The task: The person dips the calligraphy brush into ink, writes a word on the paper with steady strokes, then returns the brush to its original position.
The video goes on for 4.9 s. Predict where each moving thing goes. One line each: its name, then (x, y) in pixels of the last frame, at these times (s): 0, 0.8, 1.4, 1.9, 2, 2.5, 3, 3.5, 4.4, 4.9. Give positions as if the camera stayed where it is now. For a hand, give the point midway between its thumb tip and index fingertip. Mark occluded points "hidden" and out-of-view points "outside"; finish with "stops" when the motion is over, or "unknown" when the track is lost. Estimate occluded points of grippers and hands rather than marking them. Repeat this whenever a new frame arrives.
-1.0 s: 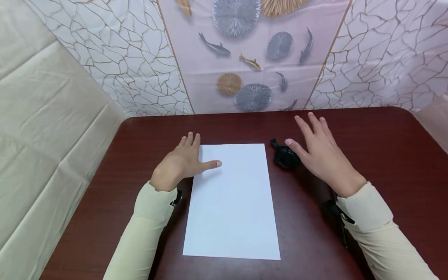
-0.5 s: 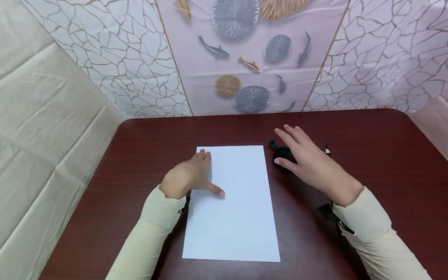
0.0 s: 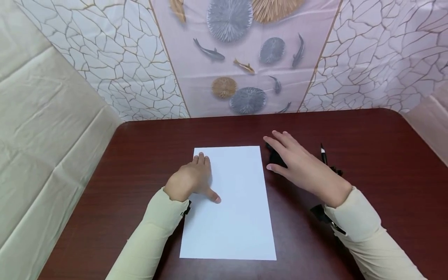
white sheet of paper: (227, 199) (220, 210) (217, 216) (217, 216) (218, 216) (220, 214) (222, 211) (222, 211) (227, 225) (228, 226)
left hand: (217, 177) (215, 183) (222, 189) (222, 190) (220, 190) (205, 204) (187, 207) (187, 214) (186, 220) (183, 223)
right hand: (270, 152) (259, 163) (253, 191) (255, 198) (255, 200) (257, 205) (260, 209) (264, 202) (261, 202) (262, 205)

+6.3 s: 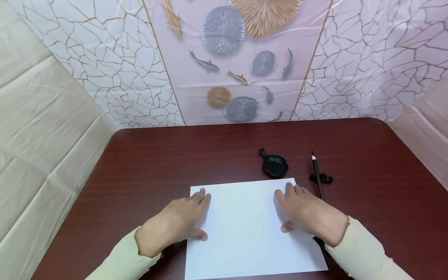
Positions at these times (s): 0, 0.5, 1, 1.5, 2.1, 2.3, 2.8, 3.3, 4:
white sheet of paper: (250, 228) (254, 222) stops
black calligraphy brush: (321, 193) (321, 193) (321, 193) (321, 193) (321, 193) (321, 193) (322, 202) (328, 204) (358, 203)
right hand: (285, 213) (288, 211) (291, 209) (308, 179) (327, 195) (326, 194) (327, 195) (331, 198) (335, 187)

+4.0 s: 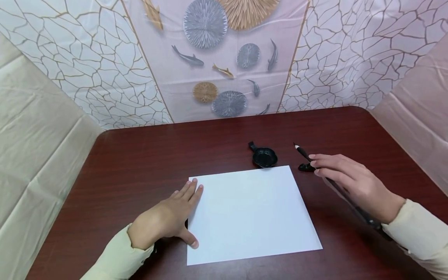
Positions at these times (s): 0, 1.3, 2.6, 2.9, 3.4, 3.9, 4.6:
black calligraphy brush: (336, 187) (351, 107) (286, 121) stops
right hand: (321, 175) (323, 111) (281, 131) (279, 134) (279, 134) (279, 130) (278, 134)

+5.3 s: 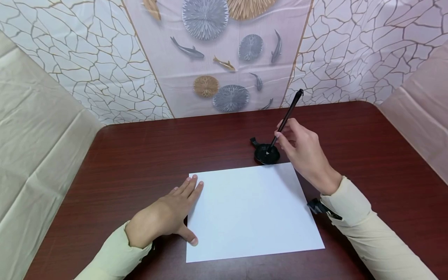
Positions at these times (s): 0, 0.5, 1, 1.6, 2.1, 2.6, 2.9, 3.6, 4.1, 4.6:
right hand: (280, 133) (279, 132) (278, 134) (277, 134) (278, 133) (282, 132) (280, 132) (281, 132) (280, 131) (268, 141)

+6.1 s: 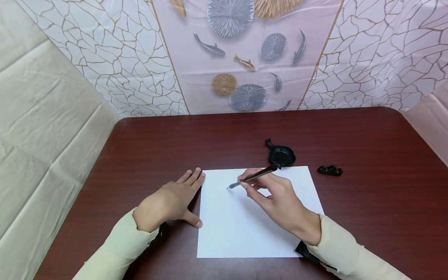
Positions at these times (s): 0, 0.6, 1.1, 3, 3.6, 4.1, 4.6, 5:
black calligraphy brush: (253, 177) (244, 190) (242, 197) (249, 182) (251, 179) (256, 173) (266, 167) (280, 170)
right hand: (246, 182) (238, 197) (235, 202) (245, 193) (248, 187) (251, 180) (259, 173) (267, 174)

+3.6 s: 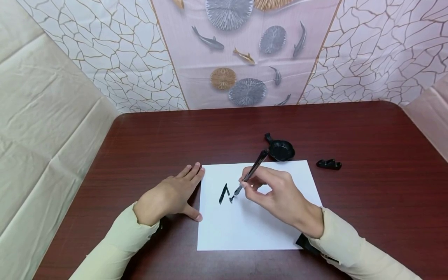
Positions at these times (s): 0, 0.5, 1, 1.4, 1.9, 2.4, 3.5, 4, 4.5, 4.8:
black calligraphy brush: (250, 173) (256, 167) (266, 162) (279, 165) (271, 170) (266, 173) (266, 173) (278, 161) (290, 162) (290, 164)
right hand: (247, 182) (251, 175) (258, 168) (266, 169) (261, 176) (259, 179) (262, 180) (270, 167) (279, 168) (279, 169)

